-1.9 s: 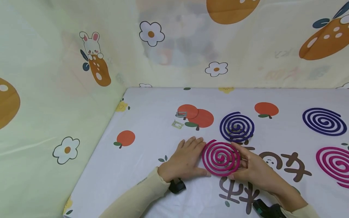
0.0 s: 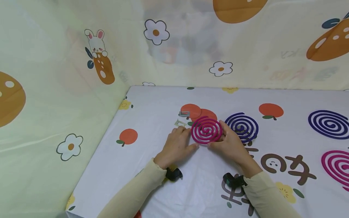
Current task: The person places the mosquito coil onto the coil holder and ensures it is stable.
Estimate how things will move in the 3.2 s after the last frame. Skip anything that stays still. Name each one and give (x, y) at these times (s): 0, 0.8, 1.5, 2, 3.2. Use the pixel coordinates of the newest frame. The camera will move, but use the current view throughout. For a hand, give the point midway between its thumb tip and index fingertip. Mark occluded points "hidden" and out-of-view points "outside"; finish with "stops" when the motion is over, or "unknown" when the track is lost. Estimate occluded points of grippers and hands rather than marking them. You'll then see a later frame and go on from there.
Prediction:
left hand: (200, 136) (202, 130) (202, 131) (201, 130) (189, 115)
right hand: (217, 131) (215, 126) (217, 126) (220, 126) (246, 121)

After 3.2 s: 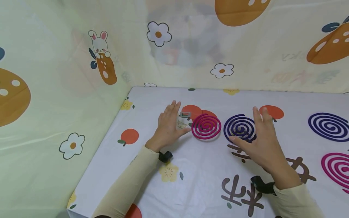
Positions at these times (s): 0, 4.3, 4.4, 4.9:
pink mosquito coil: (342, 171) (283, 167) (279, 166) (258, 162)
small metal coil holder: (182, 124) (203, 163) (204, 162) (208, 164)
left hand: (190, 115) (204, 161) (204, 161) (208, 163)
right hand: (247, 122) (289, 155) (285, 154) (265, 149)

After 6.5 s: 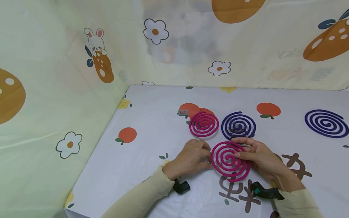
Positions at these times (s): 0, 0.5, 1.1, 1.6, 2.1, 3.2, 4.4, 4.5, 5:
pink mosquito coil: (231, 160) (229, 160) (225, 159) stops
left hand: (217, 163) (216, 161) (216, 159) (212, 168) (214, 171) (218, 174) (218, 172) (218, 171) (217, 169)
right hand: (236, 146) (234, 145) (229, 145) (229, 145) stops

